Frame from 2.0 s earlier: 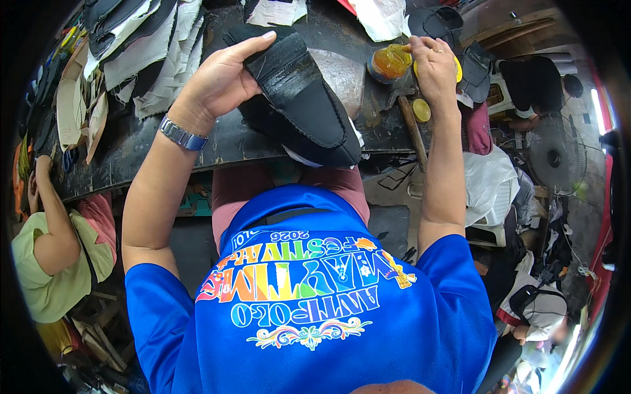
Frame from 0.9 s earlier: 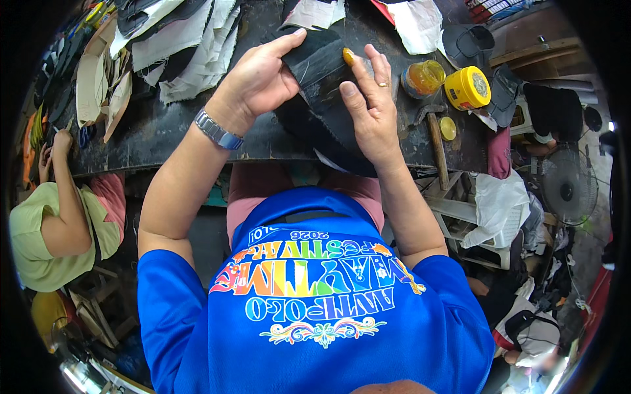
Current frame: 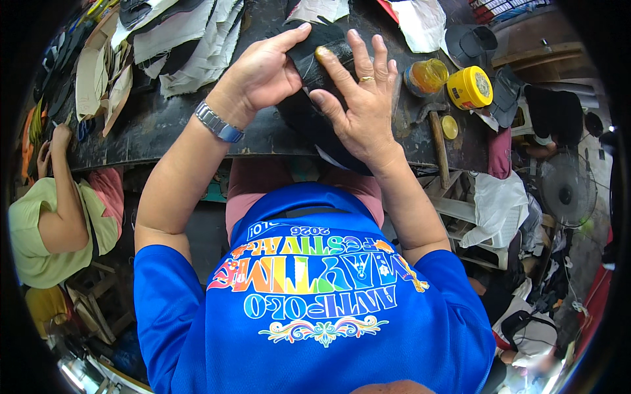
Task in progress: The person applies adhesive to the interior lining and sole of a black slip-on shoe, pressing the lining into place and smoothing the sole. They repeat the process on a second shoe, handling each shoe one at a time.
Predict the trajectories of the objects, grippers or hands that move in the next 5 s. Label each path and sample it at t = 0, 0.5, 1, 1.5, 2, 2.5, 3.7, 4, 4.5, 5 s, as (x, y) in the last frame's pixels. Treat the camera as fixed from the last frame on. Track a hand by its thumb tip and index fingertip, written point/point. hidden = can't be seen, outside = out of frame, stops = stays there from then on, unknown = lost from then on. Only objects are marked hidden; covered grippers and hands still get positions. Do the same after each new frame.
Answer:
black slip-on shoe upper: (325, 98) (326, 100) (326, 100) (328, 102) (327, 98) (333, 99) (335, 115) (356, 124) (514, 129) (496, 147)
left hand: (302, 24)/(327, 30) (295, 21)/(329, 28) (293, 20)/(327, 30) (289, 17)/(326, 28) (293, 20)/(335, 30) (288, 18)/(333, 32) (274, 25)/(320, 37) (319, 10)/(381, 37) (321, 35)/(371, 57) (318, 80)/(345, 85)
right hand: (310, 96)/(317, 55) (315, 104)/(311, 73) (301, 96)/(306, 60) (320, 110)/(314, 82) (312, 90)/(312, 54) (336, 74)/(354, 38) (376, 108)/(410, 72) (418, 146)/(421, 95) (525, 163)/(534, 167) (495, 174)/(512, 188)

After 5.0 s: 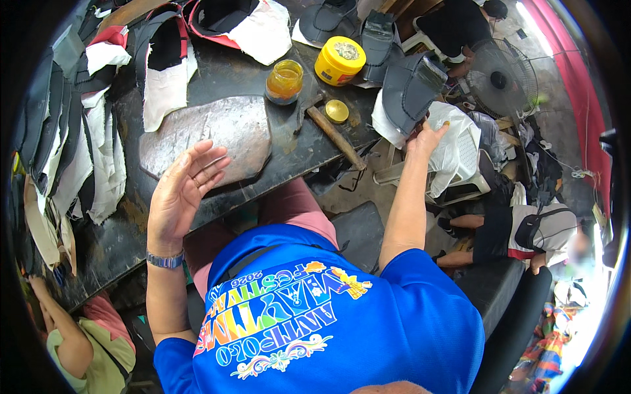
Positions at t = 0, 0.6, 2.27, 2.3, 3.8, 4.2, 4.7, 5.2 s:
black slip-on shoe upper: (239, 24) (239, 24) (236, 23) (236, 24) (174, 171) (178, 170) stops
left hand: (182, 157)/(210, 143) (167, 167)/(172, 154) (179, 182)/(181, 172) (179, 182)/(181, 171) (149, 161)/(116, 144) (139, 152)/(112, 128) (141, 147)/(110, 127) (169, 154)/(152, 125)
right hand: (419, 118)/(444, 121) (421, 115)/(441, 124) (274, 13)/outside (274, 14)/outside (211, 127)/(204, 70) (201, 133)/(193, 79) (177, 119)/(168, 64) (176, 119)/(172, 60)

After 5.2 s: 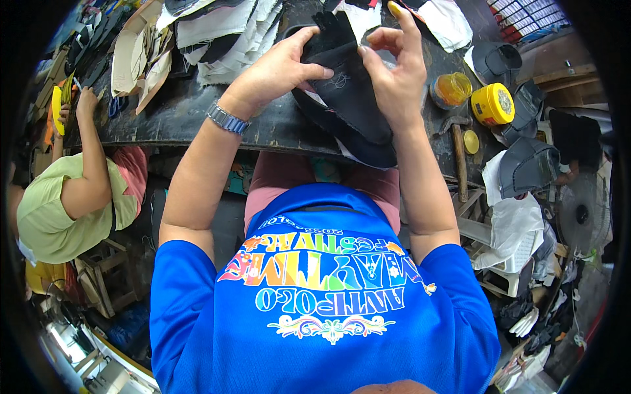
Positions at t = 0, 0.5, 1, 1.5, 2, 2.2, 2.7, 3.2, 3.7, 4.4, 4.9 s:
black slip-on shoe upper: (345, 94) (337, 95) (337, 98) (342, 99) (341, 102) (338, 104) (356, 100) (350, 104) (353, 101) stops
left hand: (333, 72)/(325, 38) (331, 63)/(325, 31) (331, 65)/(319, 17) (333, 67)/(330, 22) (334, 69)/(330, 18) (338, 67)/(337, 16) (337, 69)/(336, 18) (345, 74)/(334, 23) (350, 65)/(341, 16) (339, 73)/(350, 61) (332, 92)/(320, 42)
right hand: (362, 50)/(394, 5) (348, 92)/(346, 48) (347, 82)/(325, 37) (354, 112)/(359, 66) (354, 89)/(354, 43) (352, 85)/(334, 45) (335, 159)/(299, 133) (362, 86)/(340, 63) (356, 115)/(348, 80) (426, 103)/(430, 82) (452, 72)/(457, 82)

